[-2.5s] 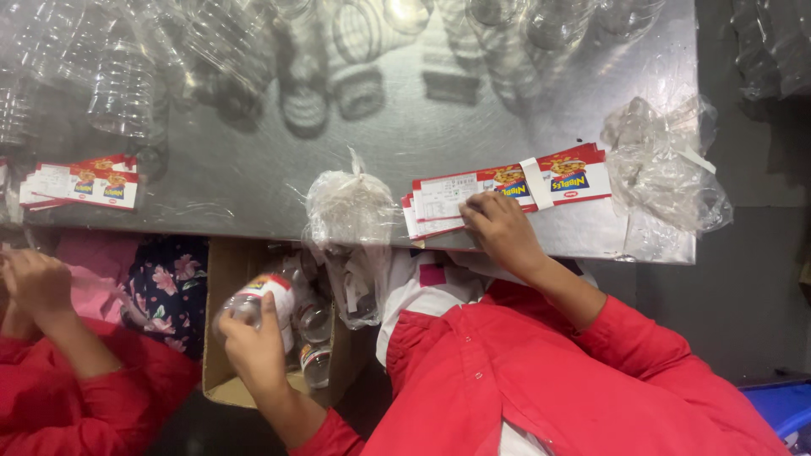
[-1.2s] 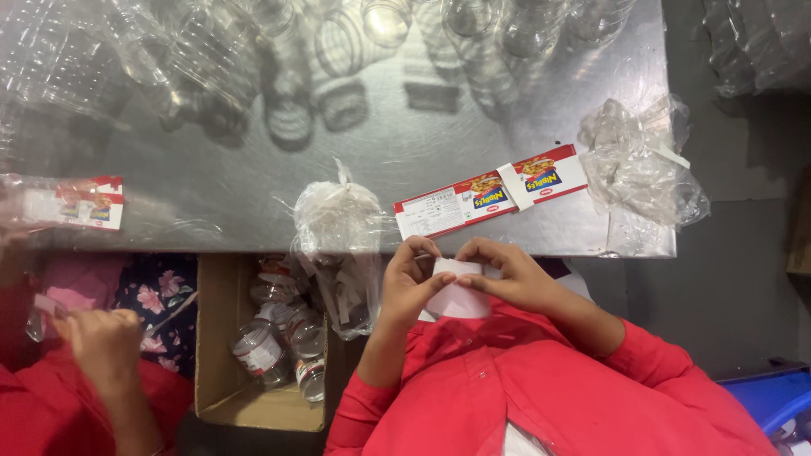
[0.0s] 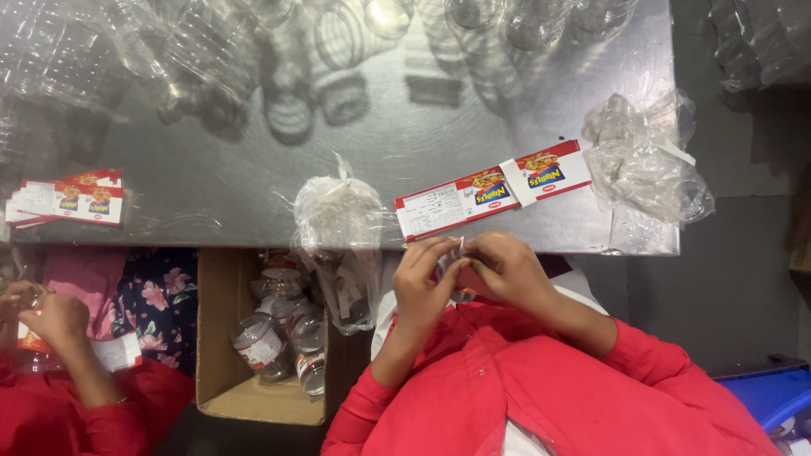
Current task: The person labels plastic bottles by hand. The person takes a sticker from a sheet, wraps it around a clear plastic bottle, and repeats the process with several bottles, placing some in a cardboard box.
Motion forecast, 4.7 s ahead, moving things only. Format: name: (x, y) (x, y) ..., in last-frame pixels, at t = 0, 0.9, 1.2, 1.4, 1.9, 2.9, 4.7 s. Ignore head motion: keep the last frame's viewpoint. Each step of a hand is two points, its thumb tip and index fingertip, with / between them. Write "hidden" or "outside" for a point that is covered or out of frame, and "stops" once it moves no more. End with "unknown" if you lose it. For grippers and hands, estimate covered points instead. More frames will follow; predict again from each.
red and white Nibbles label: (461, 269) (466, 273) (472, 249) (522, 232) (499, 260) (488, 270) (579, 337)
left hand: (464, 261)/(456, 244) (428, 250)/(430, 244) (457, 266)/(451, 244) (450, 262)/(450, 244) (457, 268)/(459, 259) (359, 264)/(369, 264) outside
right hand: (470, 263)/(468, 248) (477, 260)/(474, 250) (502, 238)/(498, 226) (602, 210)/(603, 187) (513, 256)/(512, 223) (500, 252)/(493, 247) (617, 303)/(609, 289)

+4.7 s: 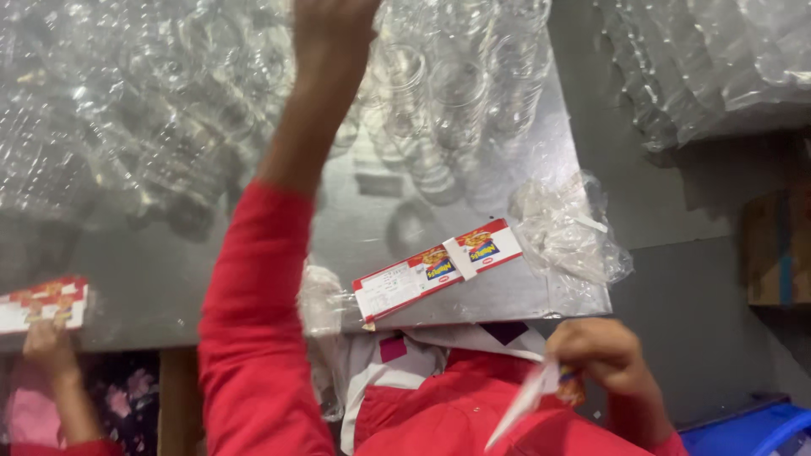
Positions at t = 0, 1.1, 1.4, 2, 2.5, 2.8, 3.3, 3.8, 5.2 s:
clear plastic jar: hidden (469, 361) (471, 359) (451, 288) (427, 252) (441, 277) (428, 264) (377, 272) hidden
red and white Nibbles label: (539, 393) (479, 350) (478, 346) (430, 272) (420, 266) (436, 277) (425, 266) (390, 264) hidden
red and white Nibbles label: hidden hidden hidden hidden hidden hidden hidden (429, 316) (455, 365)
left hand: (374, 17)/outside (419, 362)/(441, 309) (424, 357)/(441, 307) (406, 292)/(389, 249) (407, 279)/(370, 250) (420, 292)/(388, 258) (386, 283)/(376, 259) (378, 302)/(369, 277) (359, 455)/(386, 442)
right hand: (570, 354)/(558, 343) (479, 321)/(471, 314) (484, 321)/(472, 309) (456, 310)/(467, 279) (445, 324)/(444, 305) (447, 322)/(445, 317) (440, 289)/(454, 260) (442, 293)/(436, 287) (462, 329)/(451, 328)

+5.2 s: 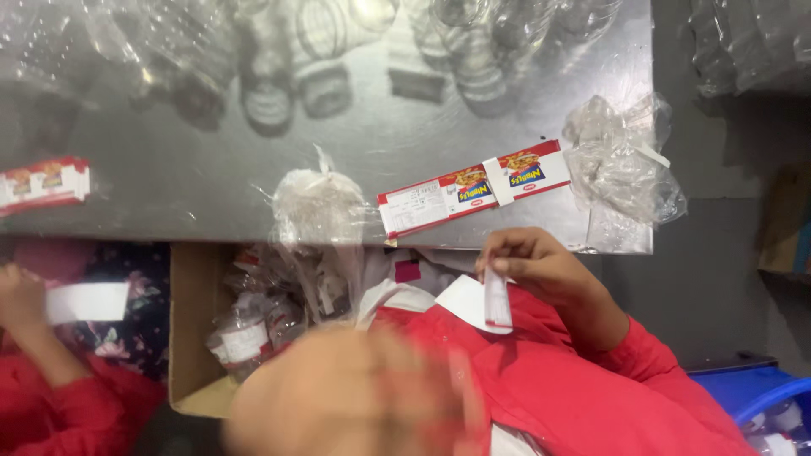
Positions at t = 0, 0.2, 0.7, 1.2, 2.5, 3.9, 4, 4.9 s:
red and white Nibbles label: (484, 301) (488, 311) (456, 279) (473, 282) (468, 285) (511, 233) (548, 219) (552, 281)
left hand: (397, 377)/(430, 368) (467, 323)/(487, 320) (454, 262)/(448, 244) (447, 257)/(455, 246) (452, 268)/(456, 249) (496, 229)/(509, 169) (509, 157)/(518, 90) (449, 246)/(458, 231)
right hand: (499, 266)/(485, 264) (476, 283)/(453, 279) (471, 270)/(468, 256) (481, 268)/(474, 259) (472, 279)/(470, 267) (535, 262)/(535, 231) (588, 263)/(578, 242) (590, 260)/(573, 250)

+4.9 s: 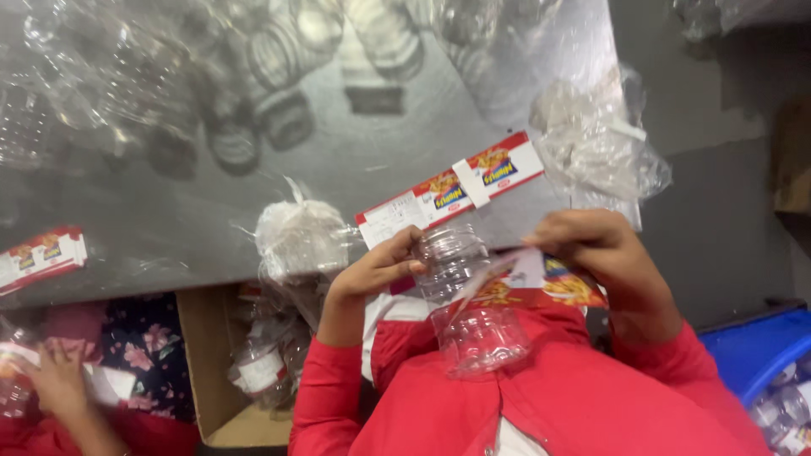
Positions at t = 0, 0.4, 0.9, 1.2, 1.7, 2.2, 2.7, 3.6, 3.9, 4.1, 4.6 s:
clear plastic jar: (469, 299) (472, 315) (473, 306) (459, 266) (421, 198) (451, 226) (432, 214) (314, 259) (261, 325) stops
red and white Nibbles label: (522, 279) (485, 303) (470, 296) (435, 243) (417, 209) (439, 230) (431, 215) (329, 249) (267, 334) stops
red and white Nibbles label: hidden hidden hidden hidden hidden hidden hidden (437, 271) (465, 238) (432, 266) (434, 286)
left hand: (420, 261)/(428, 243) (405, 307)/(438, 262) (424, 309)/(436, 254) (414, 277)/(399, 228) (420, 236)/(378, 223) (436, 247)/(406, 239) (410, 235)/(400, 226) (328, 279)/(304, 262) (303, 304)/(273, 303) (422, 282)/(422, 256) (422, 287)/(407, 263)
right hand: (551, 254)/(534, 246) (496, 274)/(481, 268) (504, 267)/(480, 255) (496, 303)/(465, 220) (450, 264)/(460, 238) (466, 276)/(459, 273) (457, 236)/(457, 226) (461, 223)/(456, 210) (503, 195)/(510, 198) (451, 270)/(451, 274) (438, 288)/(429, 272)

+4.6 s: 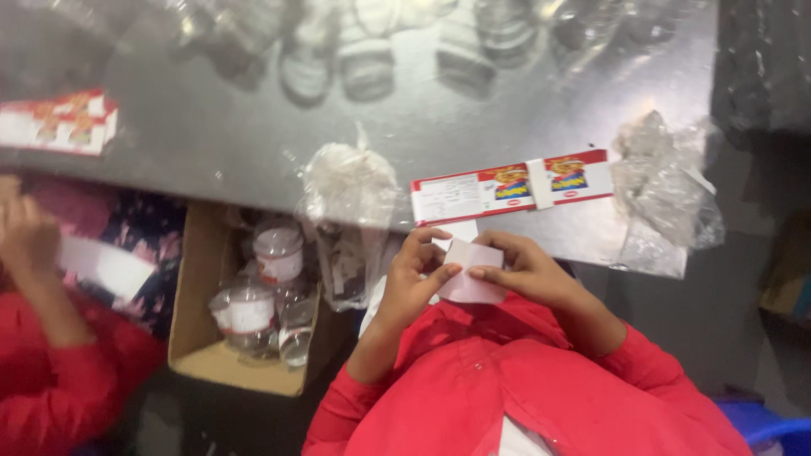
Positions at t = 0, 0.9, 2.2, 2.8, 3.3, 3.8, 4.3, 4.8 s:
red and white Nibbles label: (469, 270) (481, 258) (516, 264) (476, 267) (472, 272) (492, 261) (479, 271) (523, 246)
left hand: (457, 267)/(449, 239) (480, 260)/(476, 240) (473, 272)/(475, 254) (470, 258)/(474, 244) (453, 266)/(449, 245) (372, 243)/(378, 240) (438, 269)/(434, 240) (426, 185)/(393, 145)
right hand: (474, 273)/(466, 254) (492, 265)/(487, 251) (550, 263)/(555, 230) (484, 261)/(479, 250) (483, 265)/(478, 252) (511, 248)/(507, 240) (484, 248)/(470, 240) (542, 257)/(543, 236)

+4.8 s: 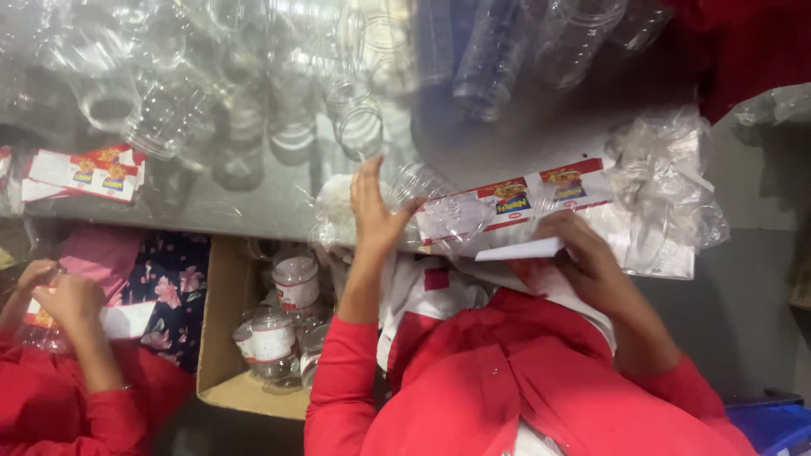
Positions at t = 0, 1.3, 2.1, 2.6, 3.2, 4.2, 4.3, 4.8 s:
clear plastic jar: (444, 209) (457, 287) (476, 315) (465, 276) (461, 197) (459, 199) (462, 200) (422, 201)
red and white Nibbles label: (522, 252) (539, 393) (484, 300) (443, 249) (445, 209) (445, 203) (447, 205) (435, 191)
left hand: (424, 200)/(389, 166) (420, 275)/(411, 249) (421, 314)/(445, 266) (412, 282)/(411, 234) (440, 227)/(412, 210) (396, 213)/(407, 215) (398, 216)/(410, 220) (441, 227)/(414, 220)
right hand: (542, 261)/(540, 240) (562, 350)/(534, 347) (490, 273)/(476, 261) (505, 281)/(480, 231) (475, 260)/(482, 246) (477, 246)/(471, 237) (480, 234)/(474, 225) (468, 206)/(504, 148)

